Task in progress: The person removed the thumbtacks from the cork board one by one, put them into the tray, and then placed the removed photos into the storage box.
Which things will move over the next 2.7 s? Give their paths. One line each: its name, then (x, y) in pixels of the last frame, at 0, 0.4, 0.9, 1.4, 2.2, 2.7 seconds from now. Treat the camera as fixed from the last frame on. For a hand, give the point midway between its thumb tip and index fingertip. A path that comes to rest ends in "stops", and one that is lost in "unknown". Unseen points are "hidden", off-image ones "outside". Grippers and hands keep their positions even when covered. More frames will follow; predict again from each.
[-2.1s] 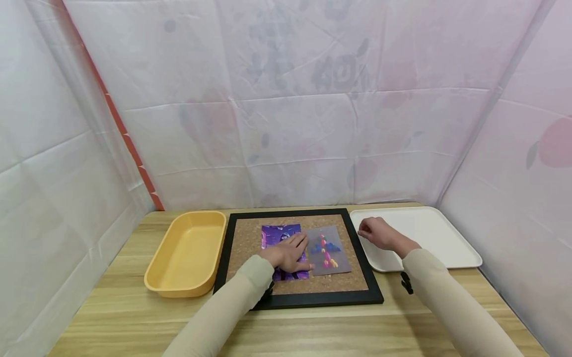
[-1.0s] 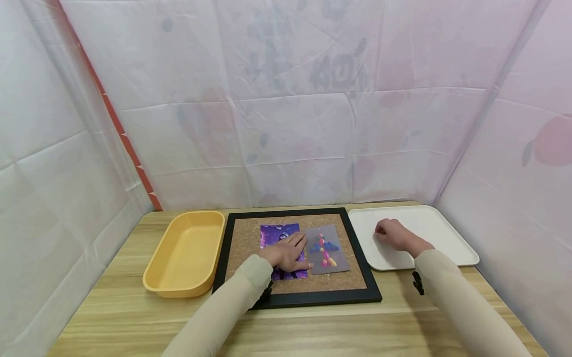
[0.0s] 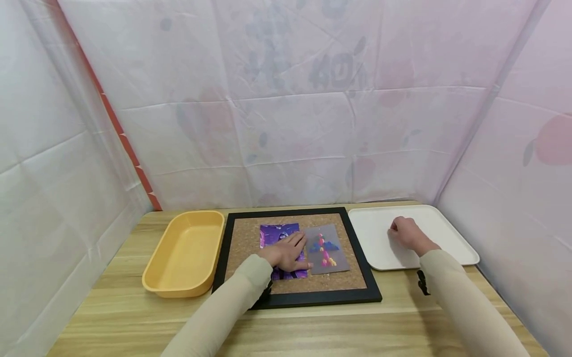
right hand: (400, 235) (400, 235) (402, 233) (386, 226) (361, 223) (350, 227)

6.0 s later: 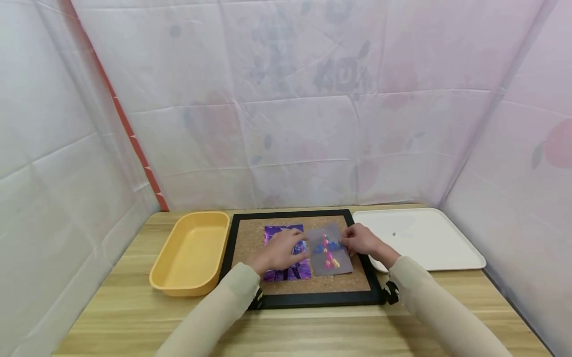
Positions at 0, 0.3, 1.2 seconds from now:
gray photo with colorful figure: (329, 250) (328, 248) (316, 239)
left hand: (314, 249) (306, 253) (269, 259)
right hand: (347, 246) (346, 242) (332, 231)

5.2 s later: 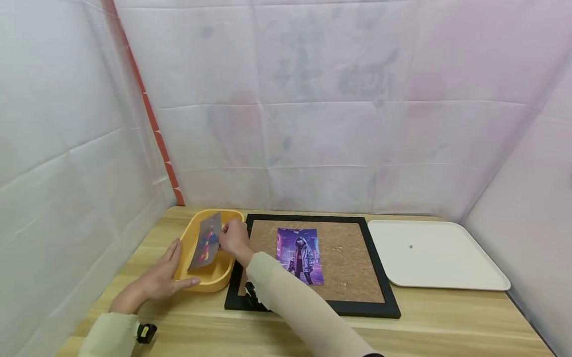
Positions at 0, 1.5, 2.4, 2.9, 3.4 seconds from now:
right hand: (223, 239) (220, 247) (239, 257) (275, 254) (298, 248)

